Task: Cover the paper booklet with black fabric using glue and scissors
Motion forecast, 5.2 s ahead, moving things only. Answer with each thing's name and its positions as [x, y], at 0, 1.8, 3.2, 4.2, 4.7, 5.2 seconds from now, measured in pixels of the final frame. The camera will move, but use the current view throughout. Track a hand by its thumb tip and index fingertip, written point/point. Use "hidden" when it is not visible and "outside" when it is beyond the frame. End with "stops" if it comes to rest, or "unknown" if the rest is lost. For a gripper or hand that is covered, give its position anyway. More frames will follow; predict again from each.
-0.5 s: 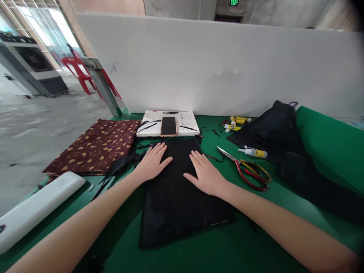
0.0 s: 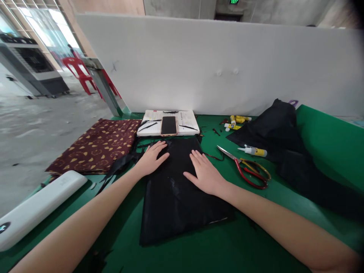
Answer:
paper booklet with black fabric cover: [177, 188] [177, 188] [177, 188] [181, 177] stops
right hand: [185, 173]/[190, 155] [212, 171]/[209, 160] [215, 176]/[210, 177] [214, 182]/[210, 166] [205, 201]/[217, 189] [201, 223]/[189, 214]

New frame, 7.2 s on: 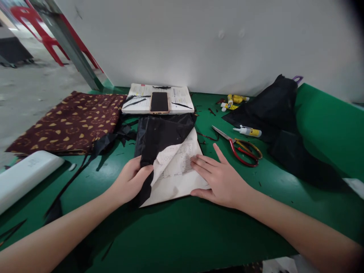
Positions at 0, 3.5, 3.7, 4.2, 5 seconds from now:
paper booklet with black fabric cover: [172, 156] [154, 170] [164, 166] [170, 157] [170, 157]
left hand: [152, 164]/[142, 176] [143, 215]/[137, 194] unknown
right hand: [191, 194]/[190, 165] [211, 220]/[197, 175] [221, 205]/[207, 167] [227, 191]/[213, 161] [245, 140]/[247, 138]

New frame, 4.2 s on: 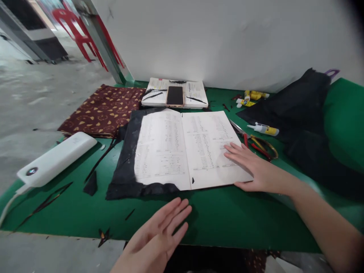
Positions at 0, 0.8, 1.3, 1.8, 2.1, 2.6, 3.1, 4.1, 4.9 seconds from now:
paper booklet with black fabric cover: [184, 149] [184, 149] [184, 149] [184, 149] [184, 149] [184, 149] [184, 149] [184, 141] [180, 142]
scissors with red and yellow handles: [250, 139] [250, 139] [250, 138] [258, 130] [244, 139] [244, 132] [231, 128] [216, 149] [215, 155]
left hand: [173, 223]/[182, 200] [174, 159]/[170, 159] [180, 161]/[186, 158] [180, 165]/[185, 155] [181, 167]/[185, 157] [184, 160]/[189, 154] [183, 165]/[179, 172] [180, 175]/[176, 178] [181, 176]/[182, 177]
right hand: [235, 183]/[223, 154] [259, 136]/[262, 135] [253, 146]/[258, 144] [253, 141]/[258, 140] [242, 148]/[247, 147] [239, 141]/[243, 138] [229, 140]/[232, 133] [221, 157]/[220, 149] [217, 168]/[226, 160]

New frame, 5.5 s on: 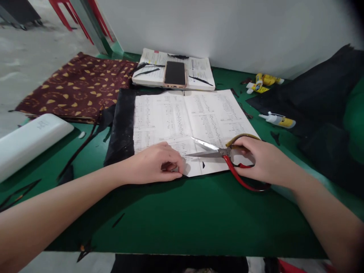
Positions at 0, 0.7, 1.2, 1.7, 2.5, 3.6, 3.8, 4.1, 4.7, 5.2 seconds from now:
scissors with red and yellow handles: [227, 154] [228, 169] [220, 175] [219, 174] [214, 177] stops
right hand: [232, 165]/[234, 152] [237, 180]/[232, 163] [230, 186]/[229, 167] [230, 184]/[225, 166] [224, 189]/[225, 172] [227, 190]/[227, 176] [227, 190]/[228, 176] [227, 191]/[229, 179] [227, 185]/[223, 170] [229, 184]/[225, 172]

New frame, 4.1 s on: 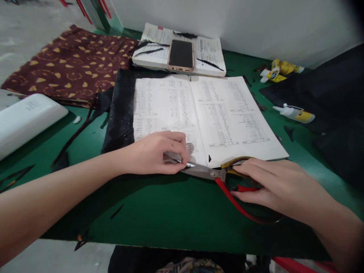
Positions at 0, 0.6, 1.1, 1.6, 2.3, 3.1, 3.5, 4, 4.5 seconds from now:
scissors with red and yellow handles: [221, 174] [221, 171] [221, 171] [220, 167] stops
right hand: [236, 188]/[237, 175] [235, 181]/[231, 165] [238, 180]/[233, 167] [238, 175]/[231, 160] [236, 176]/[230, 160] [235, 178]/[230, 159] [233, 177]/[228, 159] [234, 175]/[229, 160] [235, 175]/[230, 162]

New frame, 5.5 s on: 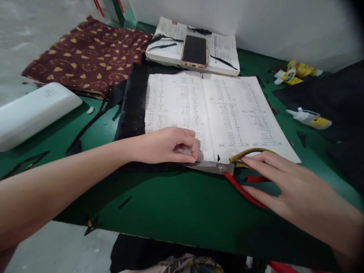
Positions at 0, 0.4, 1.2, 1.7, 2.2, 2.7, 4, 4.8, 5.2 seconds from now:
scissors with red and yellow handles: [229, 168] [227, 169] [226, 170] [226, 170] [223, 172] [221, 171] [219, 171] [236, 162] [256, 130]
small black fabric scrap: hidden hidden hidden hidden hidden hidden [200, 161] [198, 139] [193, 115]
left hand: [195, 160]/[193, 164] [195, 161]/[193, 164] [195, 160]/[194, 163] [195, 159]/[193, 163] [196, 160]/[195, 163] [195, 160]/[194, 162] [195, 160]/[195, 163] [193, 138]/[191, 140] [186, 114]/[185, 118]
right hand: [246, 185]/[240, 165] [244, 182]/[238, 164] [245, 185]/[239, 167] [245, 191]/[235, 168] [237, 189]/[233, 167] [238, 185]/[231, 166] [240, 184]/[230, 172] [252, 175]/[250, 160] [263, 144]/[266, 132]

